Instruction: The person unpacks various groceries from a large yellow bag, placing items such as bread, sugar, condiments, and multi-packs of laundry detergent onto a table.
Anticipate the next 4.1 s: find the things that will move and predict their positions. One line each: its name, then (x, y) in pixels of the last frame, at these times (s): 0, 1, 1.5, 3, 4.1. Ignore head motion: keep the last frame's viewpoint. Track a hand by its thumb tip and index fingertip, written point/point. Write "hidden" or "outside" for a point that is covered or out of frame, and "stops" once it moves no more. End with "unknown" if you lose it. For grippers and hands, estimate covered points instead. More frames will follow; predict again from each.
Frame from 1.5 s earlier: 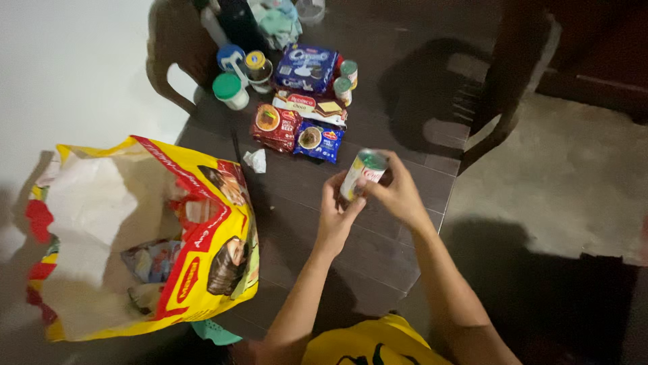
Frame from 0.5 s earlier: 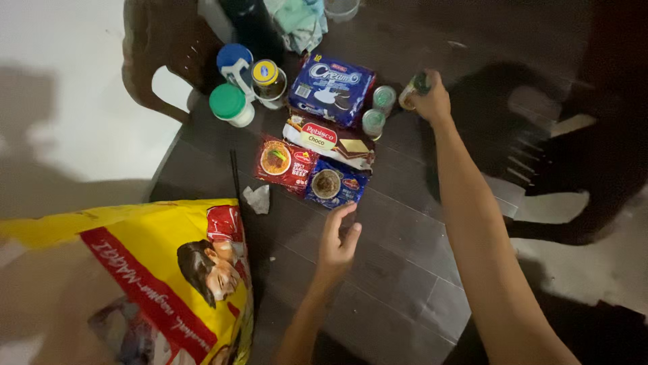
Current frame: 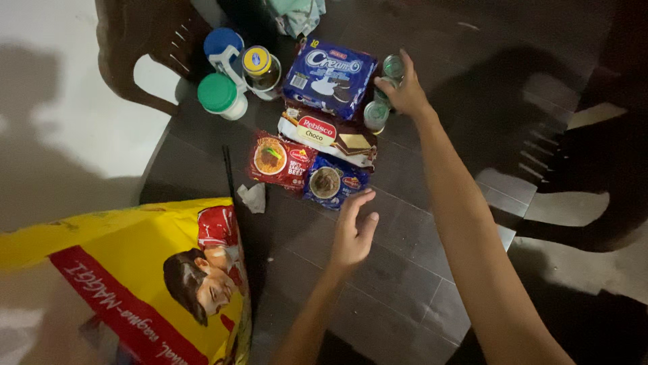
bagged loaf of sliced bread: hidden (210, 275) (210, 275) (200, 313) outside
large yellow shopping bag: (137, 286) (137, 286) (162, 276) (166, 291) (129, 302)
left hand: (376, 213)/(373, 192) outside/(256, 361) outside outside outside
right hand: (376, 81)/(403, 49) (314, 314)/(310, 297) outside (168, 308)/(184, 293) outside

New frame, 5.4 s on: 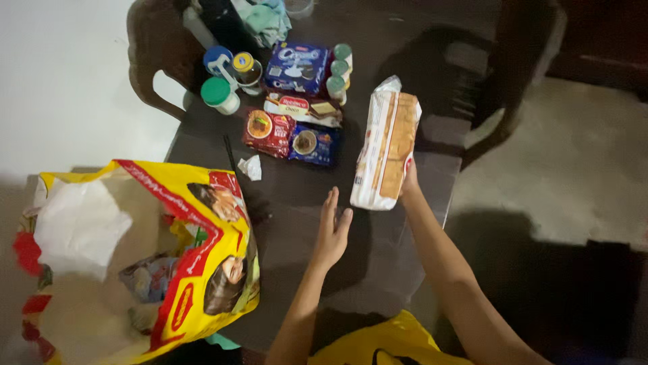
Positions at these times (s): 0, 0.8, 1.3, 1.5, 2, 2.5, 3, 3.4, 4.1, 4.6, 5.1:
bagged loaf of sliced bread: (387, 145) (364, 123) (365, 121) (347, 118) stops
blue and yellow sugar packet: (144, 317) (144, 317) (144, 317) (144, 317) (144, 317) (144, 317) (144, 317) (144, 317) hidden hidden outside
large yellow shopping bag: (140, 259) (140, 259) (140, 259) (140, 259) (140, 259) (140, 259) (146, 290) (158, 295) (143, 300) (118, 311) (97, 319)
left hand: (349, 210)/(335, 187) (367, 182)/(355, 160) (363, 190)/(352, 166) (339, 207)/(328, 183) (292, 255)/(295, 235) outside outside outside outside outside outside
right hand: (408, 147)/(387, 143) (388, 125)/(392, 123) (377, 136)/(381, 125) (379, 156)/(383, 147) (311, 251)/(310, 241) (177, 319)/(170, 311) outside (66, 353)/(62, 347) outside outside outside

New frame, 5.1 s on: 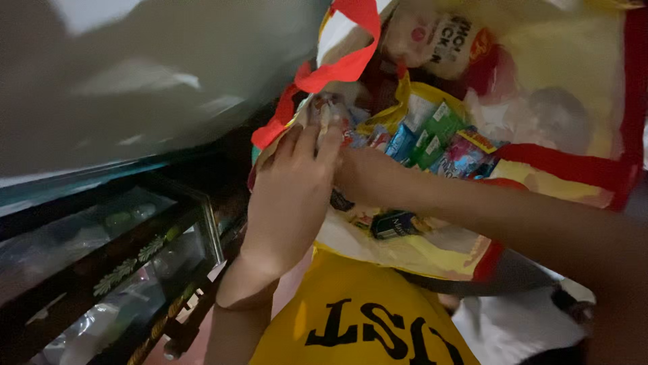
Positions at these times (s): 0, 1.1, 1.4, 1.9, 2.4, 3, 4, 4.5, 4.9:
blue and yellow sugar packet: (344, 201) (487, 114) (516, 81) (641, 181) (562, 238) (577, 261) (644, 273) (645, 225) outside
large yellow shopping bag: (446, 132) (475, 121) stops
left hand: (319, 167)/(333, 123) (459, 140)/(439, 95) (535, 135)/(516, 93) (647, 222)/(622, 158) (584, 250)/(566, 223) (590, 294)/(575, 244) outside (631, 231)/(623, 204) (638, 224)/(636, 203)
right hand: (342, 182)/(339, 178) (575, 112)/(615, 61) (581, 174)/(596, 103) outside (594, 278)/(568, 247) (560, 301)/(574, 259) (583, 290)/(615, 249) (622, 245)/(635, 234) (644, 199)/(644, 193)

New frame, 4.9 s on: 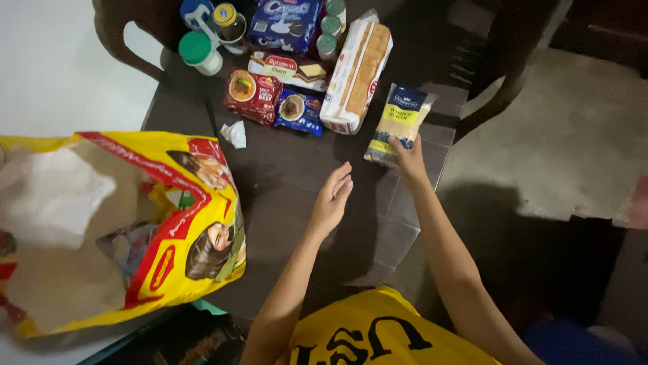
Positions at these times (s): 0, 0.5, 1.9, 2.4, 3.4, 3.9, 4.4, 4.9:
blue and yellow sugar packet: (399, 126) (396, 113) (330, 150) stops
yellow and pink bouillon cube strip: hidden hidden hidden hidden hidden (20, 337) outside outside
large yellow shopping bag: (119, 231) (119, 231) (82, 274) (84, 262) (76, 287) (77, 289) (50, 299) (50, 299)
left hand: (350, 182)/(348, 164) (348, 174)/(346, 157) (6, 360)/outside outside (21, 362)/(22, 334) (42, 361)/(15, 330) (19, 354)/(10, 337) (6, 347)/outside
right hand: (392, 139)/(404, 128) (384, 135)/(416, 118) (81, 310)/(43, 314) (65, 292)/(56, 287) (128, 306)/(123, 296) (18, 360)/(22, 331) outside (26, 359)/outside

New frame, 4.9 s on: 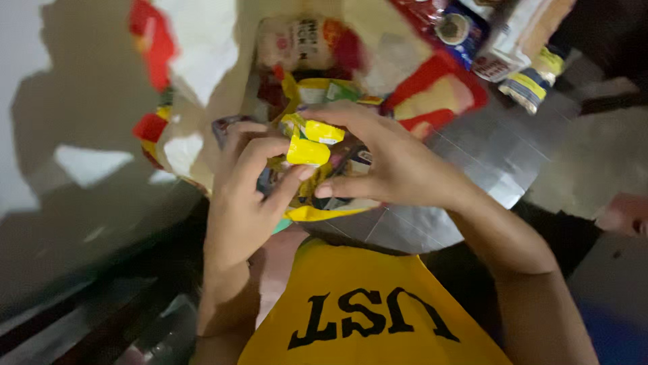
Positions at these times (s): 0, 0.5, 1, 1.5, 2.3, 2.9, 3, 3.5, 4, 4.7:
yellow and pink bouillon cube strip: (309, 140) (281, 154) (197, 176) (202, 174) (212, 195) (254, 194) (268, 185) (386, 176) (488, 210) (479, 195)
yellow and red bouillon cube strip: hidden hidden hidden hidden (252, 167) (269, 124) (283, 123) (417, 138) (551, 168) (517, 176)
left hand: (308, 168)/(288, 144) (280, 184)/(256, 169) (206, 204)/(174, 155) (185, 211)/(183, 169) (219, 224)/(203, 170) (259, 217)/(258, 177) (274, 209)/(273, 167) (382, 202)/(392, 154) (488, 228)/(490, 195) (485, 199)/(488, 189)
right hand: (326, 192)/(311, 114) (302, 176)/(273, 129) (236, 180)/(202, 150) (299, 204)/(270, 196) (252, 188)/(238, 171) (289, 136)/(256, 97) (300, 138)/(272, 99) (435, 153)/(432, 119) (579, 173)/(573, 147) (537, 176)/(538, 161)

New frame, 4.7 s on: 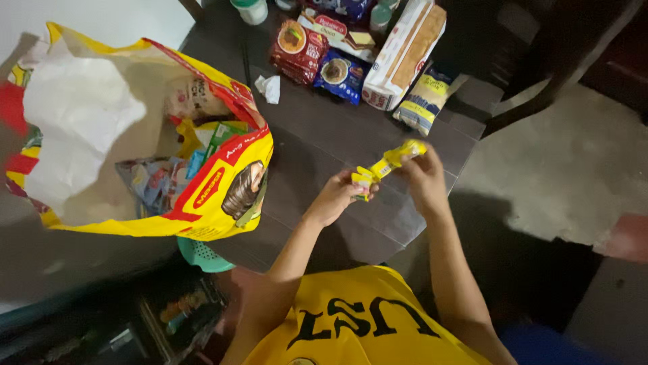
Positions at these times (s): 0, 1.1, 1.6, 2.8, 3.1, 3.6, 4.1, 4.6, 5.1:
yellow and pink bouillon cube strip: (361, 184) (324, 170) (325, 167) (343, 149) (333, 121) (337, 97) (342, 89) (319, 103) (319, 103)
yellow and red bouillon cube strip: (395, 159) (321, 91) (342, 89) stops
large yellow shopping bag: (140, 137) (140, 137) (140, 137) (140, 137) (140, 137) (140, 137) (140, 137) (140, 137) (166, 124)
left hand: (364, 186)/(372, 177) (325, 170)/(326, 162) (326, 169)/(325, 160) (324, 137)/(322, 127) (318, 108)/(312, 100) (315, 87)/(314, 80) (322, 85)/(313, 73) (300, 176)/(298, 152) (165, 244)/(159, 238)
right hand: (403, 155)/(406, 140) (340, 95)/(335, 88) (345, 125)/(340, 110) (355, 159)/(355, 149) (348, 138)/(353, 133) (352, 106)/(359, 102) (364, 107)/(372, 97) (324, 129)/(322, 115) (181, 210)/(176, 198)

